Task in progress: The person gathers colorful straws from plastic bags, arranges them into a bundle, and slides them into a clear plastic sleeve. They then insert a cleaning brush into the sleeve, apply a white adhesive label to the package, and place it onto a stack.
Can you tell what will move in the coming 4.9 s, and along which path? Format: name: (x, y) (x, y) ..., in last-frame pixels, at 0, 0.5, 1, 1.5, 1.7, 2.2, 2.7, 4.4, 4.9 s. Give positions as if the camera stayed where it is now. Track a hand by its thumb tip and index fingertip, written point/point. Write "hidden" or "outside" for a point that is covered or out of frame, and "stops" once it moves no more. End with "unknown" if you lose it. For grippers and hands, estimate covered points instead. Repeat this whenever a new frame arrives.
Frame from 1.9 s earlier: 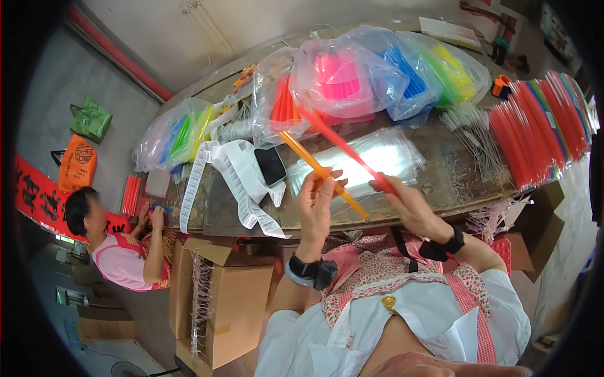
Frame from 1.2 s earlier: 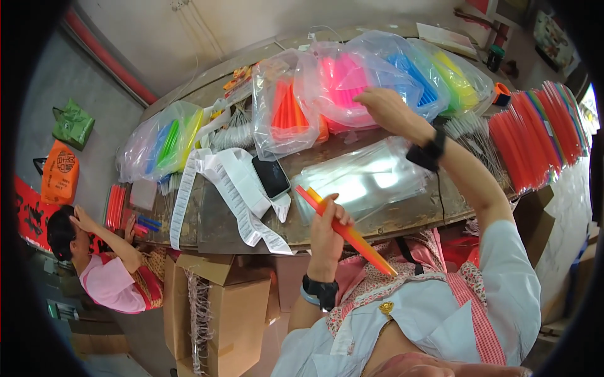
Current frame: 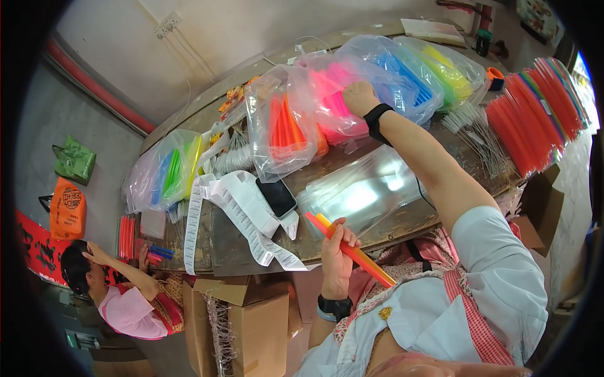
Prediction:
orange and red straws: (351, 251) (360, 250) (382, 225) (351, 237) (350, 235) (386, 241) (372, 209) hidden (458, 175)
pink straws: hidden (342, 63) (397, 215) (362, 203) (362, 219) (419, 227) (375, 194) hidden (455, 167)
left hand: (339, 226)/(344, 219) (355, 232)/(362, 224) (378, 220)/(372, 204) (325, 216)/(326, 197) (334, 212)/(328, 193) (364, 213)/(369, 194) (342, 197)/(346, 185) (405, 188)/(396, 189) (405, 185)/(399, 182)
right hand: (348, 97)/(351, 97) (362, 78)/(353, 73) (420, 200)/(403, 195) (426, 211)/(409, 200) (413, 234)/(397, 219) (401, 216)/(388, 209) (407, 199)/(392, 182) unknown

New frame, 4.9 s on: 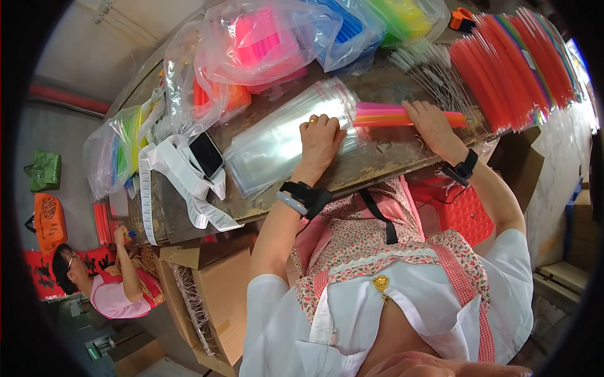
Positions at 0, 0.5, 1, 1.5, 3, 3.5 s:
orange and red straws: (410, 121) (402, 123) (389, 125) (387, 125) (383, 135) (385, 135)
pink straws: (406, 111) (399, 115) (386, 115) (384, 115) (379, 127) (381, 127)
left hand: (343, 132)/(335, 129) (334, 136)/(326, 136) (328, 134)/(323, 136) (328, 134)/(324, 138) (325, 123)/(313, 128) (333, 125)/(316, 131)
right hand: (414, 121)/(404, 103) (407, 122)/(396, 105) (392, 121)/(380, 104) (389, 118)/(377, 102) (384, 129)/(374, 118) (388, 130)/(378, 120)

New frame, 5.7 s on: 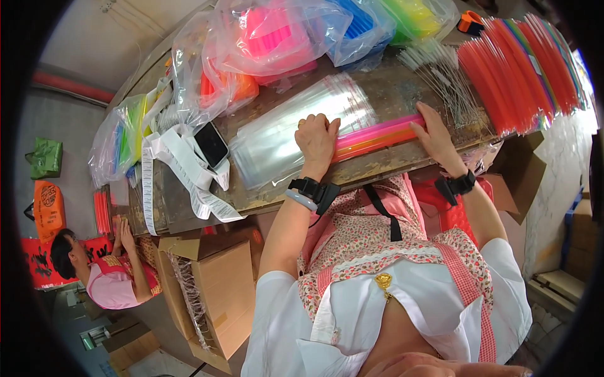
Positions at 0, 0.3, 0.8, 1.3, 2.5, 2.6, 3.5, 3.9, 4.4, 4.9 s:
orange and red straws: (376, 143) (372, 144) (312, 162) (341, 149) (298, 172) (295, 174) (289, 178) (299, 166) (303, 159) (317, 156)
pink straws: (373, 133) (370, 133) (310, 152) (338, 139) (293, 162) (290, 164) (283, 169) (294, 158) (298, 150) (313, 147)
clear plastic sleeve: (311, 147) (311, 148) (298, 149) (306, 147) (303, 150) (300, 151) (289, 159) (299, 149) (300, 143) (312, 140)
left hand: (338, 124)/(325, 129) (338, 122)/(326, 128) (330, 119)/(320, 125) (361, 113)/(352, 115) (351, 111)/(344, 114) (350, 110)/(344, 114) (361, 147)/(338, 121) (360, 135)/(347, 115) (257, 159)/(245, 160) (258, 156)/(248, 145)
right hand: (402, 127)/(406, 100) (410, 120)/(420, 100) (357, 134)/(367, 110) (388, 119)/(394, 101) (358, 148)/(369, 120) (358, 148)/(370, 118) (353, 129)/(364, 100) (363, 125)/(375, 98) (360, 127)/(371, 102) (356, 134)/(366, 109)

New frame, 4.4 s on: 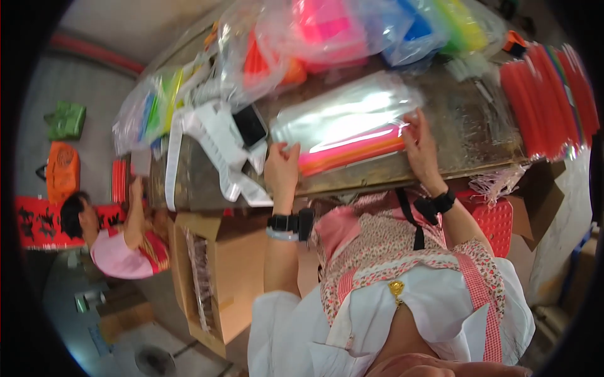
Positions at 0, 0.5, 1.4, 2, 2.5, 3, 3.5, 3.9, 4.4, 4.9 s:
orange and red straws: (353, 155) (356, 155) (377, 155) stops
pink straws: (350, 144) (353, 145) (374, 145) stops
blue straws: hidden hidden hidden hidden (394, 10) outside (420, 143) (408, 161) (371, 159) (370, 158)
clear plastic sleeve: (350, 138) (350, 138) (364, 133) stops
left hand: (295, 147)/(281, 147) (295, 145)/(286, 132) (334, 164)/(329, 153) (339, 170)/(335, 163) (340, 169)/(337, 162) (355, 163)/(351, 153) (415, 159)/(413, 137) (418, 163)/(422, 160) (386, 149)/(391, 148) (385, 146)/(388, 145)
right hand: (404, 131)/(416, 107) (398, 137)/(410, 113) (398, 43)/(391, 30) (386, 35)/(393, 26) (394, 18)/(396, 27) (485, 39)/(473, 33) (441, 152)/(422, 134) (438, 109)/(421, 103) (443, 34)/(439, 31) (442, 21)/(442, 17)

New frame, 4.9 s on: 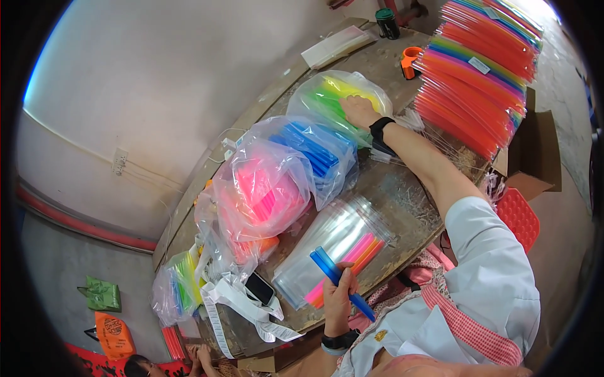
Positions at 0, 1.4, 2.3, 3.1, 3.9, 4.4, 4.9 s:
blue straws: (342, 282) (338, 285) (320, 281) (411, 191) (395, 186) (392, 189) (387, 214)
yellow and green straws: (343, 95) (336, 89) (315, 271) (407, 183) (388, 182) (384, 187) (381, 207)
left hand: (347, 268)/(351, 263) (343, 271)/(347, 266) (299, 268)/(291, 259) (332, 271)/(311, 261) (338, 280)/(319, 263) unknown
right hand: (346, 110)/(345, 105) (375, 96)/(364, 82) (362, 266)/(339, 256) (427, 177)/(410, 171) (402, 165)/(387, 167) (396, 166)/(381, 169) (395, 202)/(379, 198)

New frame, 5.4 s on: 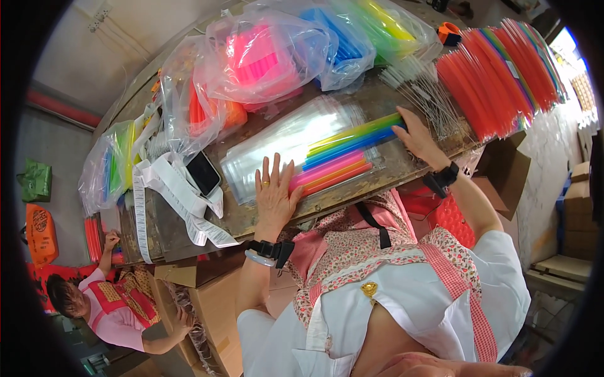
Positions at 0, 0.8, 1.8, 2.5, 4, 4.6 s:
orange and red straws: (332, 176) (332, 176) (301, 196) (304, 198) stops
pink straws: (328, 168) (328, 168) (297, 187) stops
blue straws: (354, 146) (298, 176) stops
yellow and green straws: (354, 134) (292, 166) stops
clear plastic sleeve: (327, 159) (302, 178) (297, 179) (300, 181) (305, 176) (302, 179)
left hand: (303, 187)/(291, 161) (336, 184)/(331, 157) (244, 181)/(243, 181) (249, 188)/(248, 187) (322, 192)/(299, 165) (326, 199)/(313, 169)
right hand: (395, 127)/(399, 106) (339, 146)/(347, 114) (331, 145)/(338, 116) (332, 144)/(338, 117) (356, 158)/(364, 127) (336, 146)/(344, 114)

